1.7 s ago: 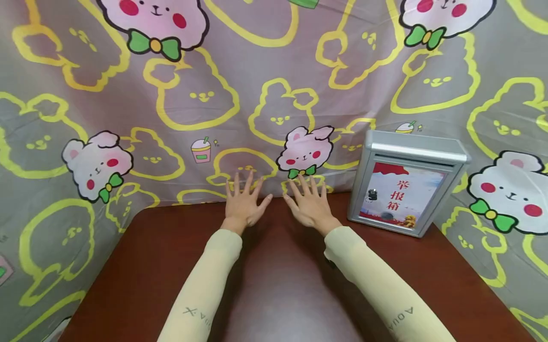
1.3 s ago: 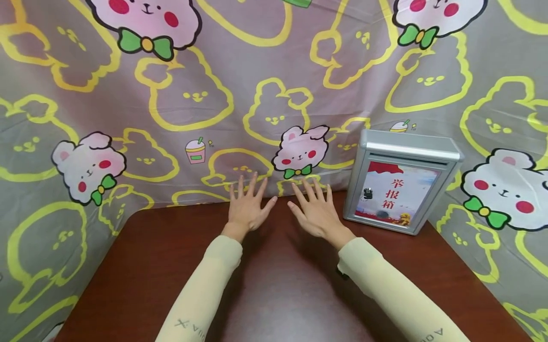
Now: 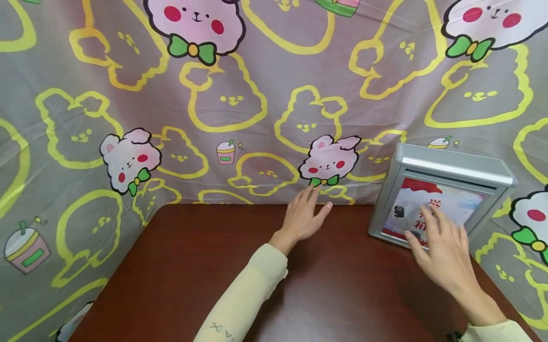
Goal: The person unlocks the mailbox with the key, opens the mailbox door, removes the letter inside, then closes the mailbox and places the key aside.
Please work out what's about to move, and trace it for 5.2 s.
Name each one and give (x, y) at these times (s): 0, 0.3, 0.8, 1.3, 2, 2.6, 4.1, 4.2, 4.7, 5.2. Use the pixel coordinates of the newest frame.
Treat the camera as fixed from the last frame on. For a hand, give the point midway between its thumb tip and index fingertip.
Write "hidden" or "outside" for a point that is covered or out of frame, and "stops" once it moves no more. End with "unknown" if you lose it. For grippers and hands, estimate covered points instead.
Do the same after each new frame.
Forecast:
silver mailbox with hinged door: (439, 201) (439, 201) (439, 201) (439, 201) (440, 202) (440, 202) (431, 179) (430, 178) (417, 176) (405, 175)
small black-headed keys: (399, 212) (399, 212) (399, 212) (399, 212) (399, 212) (399, 212) (390, 191) (389, 190) (376, 189) (366, 189)
left hand: (326, 195) (344, 196) (364, 193) (376, 192) (391, 190) (392, 186) (383, 165) (381, 164) (367, 161) (356, 161)
right hand: (414, 218) (463, 214) (488, 214) (480, 208) (480, 207) (478, 210) (472, 190) (469, 188) (454, 185) (441, 185)

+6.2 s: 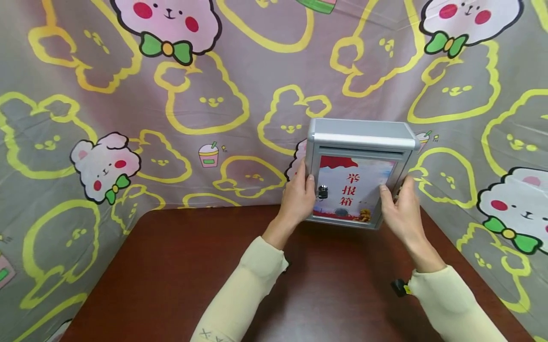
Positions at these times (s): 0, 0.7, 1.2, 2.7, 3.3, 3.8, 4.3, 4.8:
silver mailbox with hinged door: (355, 175) (333, 176) (317, 177) (292, 188) stops
small black-headed keys: (323, 192) (303, 195) (289, 197) (268, 207) stops
left hand: (309, 165) (289, 169) (274, 171) (251, 184) (252, 189) (252, 188) (252, 181) (258, 142)
right hand: (389, 181) (366, 180) (350, 178) (323, 185) (322, 189) (322, 188) (328, 191) (314, 220)

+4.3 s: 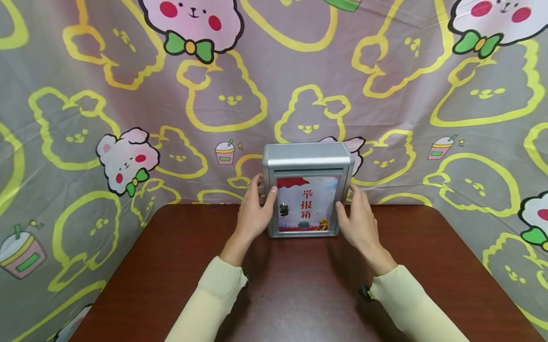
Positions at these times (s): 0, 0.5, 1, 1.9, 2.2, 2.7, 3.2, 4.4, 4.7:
left hand: (268, 180) (276, 141) (288, 137) (282, 141) stops
right hand: (344, 193) (329, 222) (317, 226) (292, 226) (289, 217) (284, 214) stops

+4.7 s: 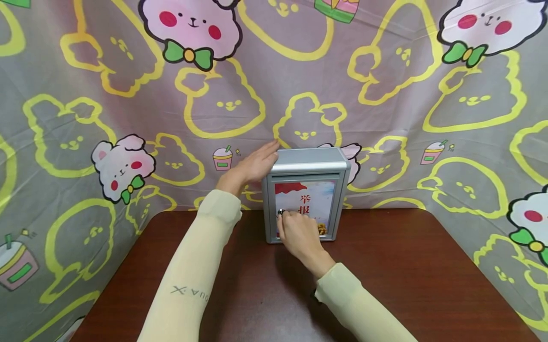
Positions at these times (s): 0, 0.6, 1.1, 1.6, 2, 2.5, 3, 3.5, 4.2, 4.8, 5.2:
small black-headed keys: (281, 213) (280, 213) (281, 215) (281, 217) (282, 218) (284, 221) (285, 225) (286, 228) (290, 233) (294, 237) (298, 240)
right hand: (282, 222) (282, 223) (283, 225) (284, 227) (284, 230) (286, 233) (289, 236) (291, 240) (297, 245) (303, 249) (305, 252)

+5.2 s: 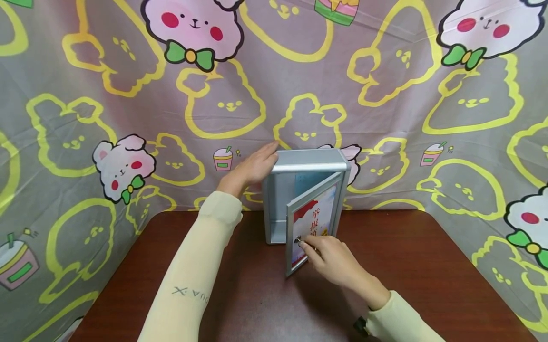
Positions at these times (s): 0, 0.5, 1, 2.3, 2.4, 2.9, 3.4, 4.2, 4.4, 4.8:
small black-headed keys: (298, 240) (303, 244) (308, 247) (330, 254) (333, 256) (344, 257) hidden hidden hidden hidden
right hand: (305, 252) (307, 255) (314, 259) (334, 264) (336, 264) (345, 264) (352, 266) (360, 264) (362, 263) (363, 260)

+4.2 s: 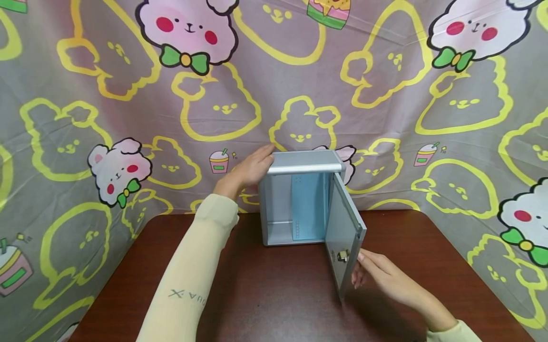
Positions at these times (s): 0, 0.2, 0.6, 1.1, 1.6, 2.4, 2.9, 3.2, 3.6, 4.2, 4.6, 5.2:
right hand: (355, 264) (357, 263) (358, 260) (361, 255) (364, 254) (369, 252) stops

